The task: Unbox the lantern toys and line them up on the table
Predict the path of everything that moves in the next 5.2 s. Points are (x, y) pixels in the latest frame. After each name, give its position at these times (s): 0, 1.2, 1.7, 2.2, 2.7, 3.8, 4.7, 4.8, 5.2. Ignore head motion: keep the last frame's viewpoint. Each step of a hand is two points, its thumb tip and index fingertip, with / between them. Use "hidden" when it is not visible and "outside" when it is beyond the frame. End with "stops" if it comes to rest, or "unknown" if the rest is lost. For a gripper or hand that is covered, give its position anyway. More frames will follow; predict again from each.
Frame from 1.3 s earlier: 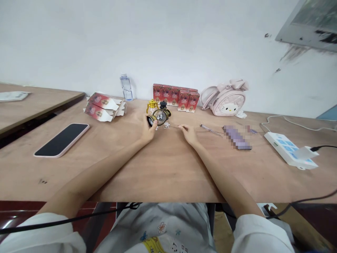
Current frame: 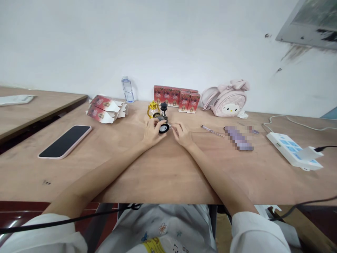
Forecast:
black and bronze toy lantern: (160, 125) (163, 129) (163, 128) (163, 128) (163, 130) stops
right hand: (173, 128)/(170, 127) (168, 132)/(167, 132) (175, 124)/(175, 127) (176, 125)/(174, 125) (167, 130)/(165, 130) stops

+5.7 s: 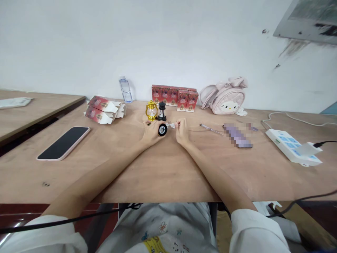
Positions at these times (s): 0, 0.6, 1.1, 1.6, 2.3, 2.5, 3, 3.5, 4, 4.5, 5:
right hand: (176, 123)/(175, 125) (178, 121)/(178, 125) (167, 129)/(168, 129) (163, 133)/(164, 133) stops

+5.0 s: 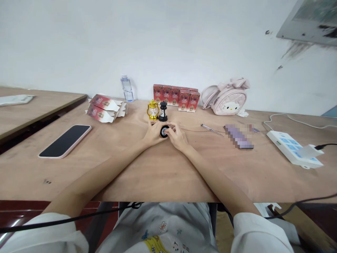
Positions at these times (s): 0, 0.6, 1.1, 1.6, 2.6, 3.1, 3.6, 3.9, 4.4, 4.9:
black and bronze toy lantern: (163, 130) (162, 129) (162, 128) (157, 123) (156, 125) (156, 125) (157, 124) (161, 119) (179, 118) (175, 113)
left hand: (168, 134)/(168, 124) (167, 133)/(166, 125) (166, 130)/(166, 124) (167, 130)/(170, 129) (162, 130)/(169, 125) (162, 129)/(169, 125) (165, 130)/(172, 127) (169, 136)/(177, 138) (173, 143)/(179, 138) (171, 140)/(172, 141)
right hand: (166, 132)/(164, 133) (176, 125)/(177, 127) (166, 135)/(164, 133) (166, 135)/(164, 132) (181, 126)/(181, 122) (174, 119)/(176, 117) unknown

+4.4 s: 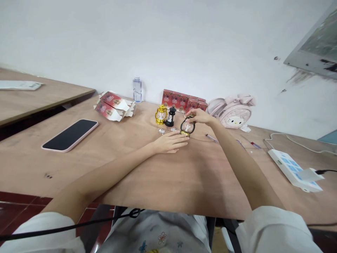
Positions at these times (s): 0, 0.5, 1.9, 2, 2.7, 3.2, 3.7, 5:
black and bronze toy lantern: (188, 126) (183, 120) (189, 121) stops
red cardboard lantern box: (202, 107) (202, 107) (202, 115) (210, 120) (172, 133) (171, 133) (173, 135) (169, 129)
left hand: (179, 149)/(185, 146) (176, 147)/(177, 147) (175, 146)/(177, 146) (175, 145)/(177, 144) (166, 128)/(164, 128) (166, 128)/(164, 128) (167, 130)/(166, 130) (158, 122)/(161, 127)
right hand: (185, 122)/(185, 118) (182, 114)/(182, 112) (204, 119)/(215, 114) (213, 123)/(222, 121) (185, 140)/(185, 135) (181, 142)/(183, 136) (184, 146)/(185, 136) (183, 141)/(182, 144)

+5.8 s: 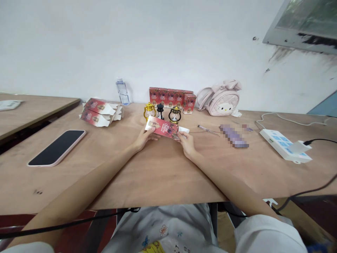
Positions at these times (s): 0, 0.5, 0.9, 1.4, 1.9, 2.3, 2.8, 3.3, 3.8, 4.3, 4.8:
red cardboard lantern box: (163, 128) (168, 131) (166, 128) (159, 122) (157, 125) (153, 124) (160, 123) (164, 126) (167, 130) (168, 131) (170, 130)
red toy lantern: hidden hidden (186, 127) (201, 129) (196, 130) (196, 130) (198, 132) stops
left hand: (156, 128)/(156, 127) (164, 140)/(162, 126) (161, 133)/(158, 125) (149, 120)/(154, 124) (145, 119)/(151, 123) (143, 120)/(147, 124) (151, 123)/(150, 123) (155, 127)/(150, 122) (158, 131)/(152, 124) (160, 133)/(152, 127) (162, 137)/(151, 133)
right hand: (176, 132)/(175, 133) (184, 130)/(185, 130) (197, 124)/(198, 126) (212, 118)/(212, 121) (203, 121)/(201, 122) (183, 135)/(186, 127) (171, 140)/(183, 124) (175, 135)/(177, 130) (176, 134)/(178, 132) (175, 135)/(178, 128) (177, 134)/(180, 129)

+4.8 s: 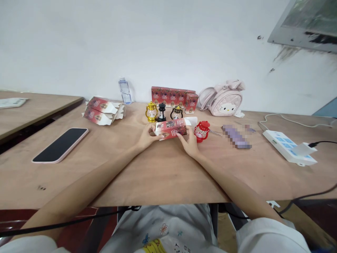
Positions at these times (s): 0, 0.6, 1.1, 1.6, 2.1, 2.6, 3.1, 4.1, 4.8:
left hand: (164, 136)/(153, 132) (164, 135)/(156, 126) (164, 135)/(156, 126) (166, 136)/(162, 131) (162, 134)/(159, 129) (164, 134)/(159, 129) (158, 128)/(156, 125) (166, 140)/(167, 137) (167, 140)/(170, 135)
right hand: (178, 134)/(182, 128) (179, 137)/(177, 135) (179, 137)/(177, 135) (181, 136)/(179, 134) (180, 136)/(180, 132) (180, 136)/(183, 127) (179, 133)/(195, 124) (172, 143)/(175, 131) (177, 135)/(179, 131)

